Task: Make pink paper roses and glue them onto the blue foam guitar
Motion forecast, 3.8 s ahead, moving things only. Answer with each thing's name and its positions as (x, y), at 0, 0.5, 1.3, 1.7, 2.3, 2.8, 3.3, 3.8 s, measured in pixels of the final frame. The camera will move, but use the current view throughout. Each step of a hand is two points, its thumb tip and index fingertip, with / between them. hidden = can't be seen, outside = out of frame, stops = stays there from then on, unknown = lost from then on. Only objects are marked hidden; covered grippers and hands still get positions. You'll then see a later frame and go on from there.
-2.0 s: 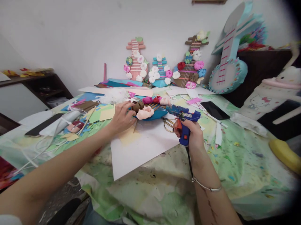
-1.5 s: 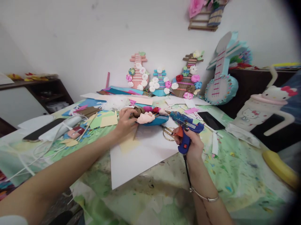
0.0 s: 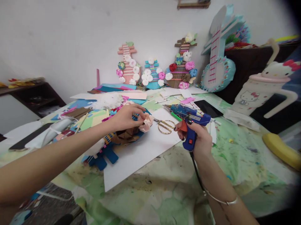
blue hot glue gun: (191, 119) (169, 128) (160, 125) (163, 122) (163, 123) (178, 129) (167, 132) (166, 130)
right hand: (189, 123)/(181, 126) (159, 138)/(157, 131) (150, 133)/(148, 124) (151, 131)/(151, 119) (151, 130)/(152, 118) (168, 136)/(169, 138) (159, 140)/(158, 141) (157, 140)/(159, 143)

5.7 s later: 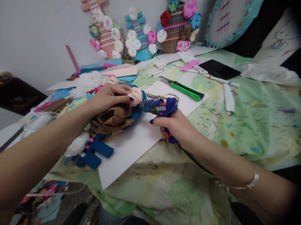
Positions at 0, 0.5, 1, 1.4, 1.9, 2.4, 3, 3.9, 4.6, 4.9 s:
blue hot glue gun: (162, 108) (163, 107) (179, 107) (184, 90) (152, 85) (142, 82) (111, 59) (100, 72) (102, 76) (101, 78)
blue foam guitar with paper roses: (109, 117) (109, 117) (109, 117) (109, 117) (102, 113) (93, 117) (44, 113) (45, 104) (33, 98) (36, 99)
pale pink paper rose: (135, 96) (135, 97) (136, 98) (137, 99) (129, 99) (109, 97) (65, 81) (69, 80) (41, 65) (48, 70)
left hand: (133, 99)/(137, 101) (133, 100)/(136, 101) (129, 90)/(136, 99) (132, 94)/(136, 100) (126, 94)/(132, 98) (106, 102)/(115, 101) (68, 91)/(73, 91) (62, 87)/(77, 87) (53, 102)/(34, 27) (57, 98)/(43, 29)
right hand: (154, 122)/(159, 125) (154, 121)/(160, 124) (167, 120)/(170, 120) (165, 104)/(170, 100) (143, 100)/(146, 95) (127, 97)/(130, 95) (82, 84)/(96, 74) (78, 90)/(90, 79) (81, 93)/(92, 81) (78, 94)/(88, 82)

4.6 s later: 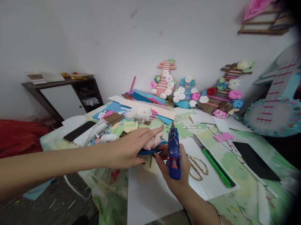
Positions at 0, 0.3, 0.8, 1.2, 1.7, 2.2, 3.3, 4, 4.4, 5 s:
blue hot glue gun: (174, 153) (174, 155) (196, 175) (186, 171) (182, 169) (183, 170) (194, 180) (190, 186) (183, 182) (180, 178)
pale pink paper rose: (153, 140) (152, 140) (149, 146) (148, 147) (149, 148) (149, 148) (153, 153) stops
left hand: (145, 158)/(162, 128) (145, 153)/(162, 125) (144, 156)/(159, 127) (145, 158)/(158, 129) (145, 159)/(155, 138) (145, 160)/(157, 139) (147, 159)/(163, 145) (146, 160)/(164, 144) (146, 162)/(163, 139) (146, 163)/(165, 139)
right hand: (158, 155)/(165, 150) (157, 157)/(164, 150) (181, 179)/(187, 185) (174, 179)/(179, 183) (172, 176)/(177, 181) (173, 177)/(177, 181) (180, 185)/(182, 186) (180, 190)/(187, 197) (173, 189)/(182, 196) (171, 186)/(180, 194)

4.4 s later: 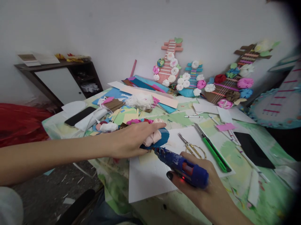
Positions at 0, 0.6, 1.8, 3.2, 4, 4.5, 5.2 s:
blue hot glue gun: (183, 167) (179, 164) (185, 170) (190, 167) (189, 161) (193, 163) (196, 171)
pale pink paper rose: (152, 137) (152, 139) (152, 138) (152, 143) (152, 142) (154, 144) (155, 145)
left hand: (147, 148)/(165, 126) (147, 148)/(167, 126) (147, 148)/(167, 127) (148, 151)/(166, 134) (147, 151)/(164, 133) (150, 152)/(167, 135) (152, 155)/(168, 137)
right hand: (174, 173)/(182, 180) (171, 170)/(180, 178) (177, 176)/(186, 182) (178, 173)/(186, 178) (175, 171)/(177, 170) (177, 173)/(181, 173) (180, 179)/(189, 181)

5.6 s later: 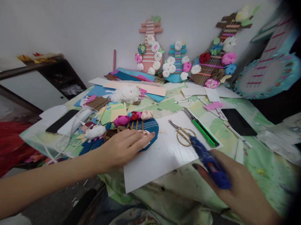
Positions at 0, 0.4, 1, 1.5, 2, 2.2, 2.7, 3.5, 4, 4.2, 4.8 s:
blue hot glue gun: (210, 162) (235, 168) (234, 173) stops
blue foam guitar with paper roses: (125, 133) (126, 135) (126, 135) (124, 132) (120, 126) (119, 126) (119, 127) (120, 127) (119, 128) (121, 127) (141, 135)
pale pink paper rose: (144, 136) (146, 146) (143, 151) (134, 142) (120, 136) (119, 136) (118, 138) (117, 141) (116, 142) (121, 141) (170, 153)
left hand: (141, 148)/(155, 137) (143, 160)/(154, 152) (139, 147)/(145, 143) (133, 138)/(136, 138) (122, 134)/(127, 133) (122, 135)/(126, 136) (121, 137)/(125, 139) (119, 140)/(124, 141) (120, 140)/(121, 145) (125, 141)/(129, 141) (146, 161)/(156, 161)
right hand: (201, 169)/(208, 168) (231, 175)/(240, 177) (167, 149)/(159, 133) (153, 136)/(145, 128) (145, 126)/(134, 119) (144, 125)/(133, 119) (146, 127)/(133, 123) (143, 129)/(131, 125) (143, 131)/(132, 127) (146, 131)/(135, 124) (175, 145)/(172, 136)

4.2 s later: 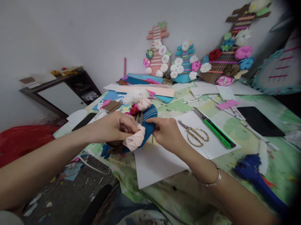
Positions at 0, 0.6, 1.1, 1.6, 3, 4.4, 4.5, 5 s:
blue foam guitar with paper roses: (133, 127) (152, 135) stops
pale pink paper rose: (135, 138) (180, 152) (178, 157) stops
left hand: (138, 139)/(141, 139) (157, 159)/(167, 158) (150, 170)/(160, 171) (173, 152)/(170, 149) (169, 156)/(169, 152) (161, 161)/(171, 160) (164, 163)/(173, 160) (172, 160)/(173, 159)
right hand: (156, 131)/(146, 124) (186, 145)/(182, 136) (185, 146)/(192, 129) (183, 148)/(186, 134) stops

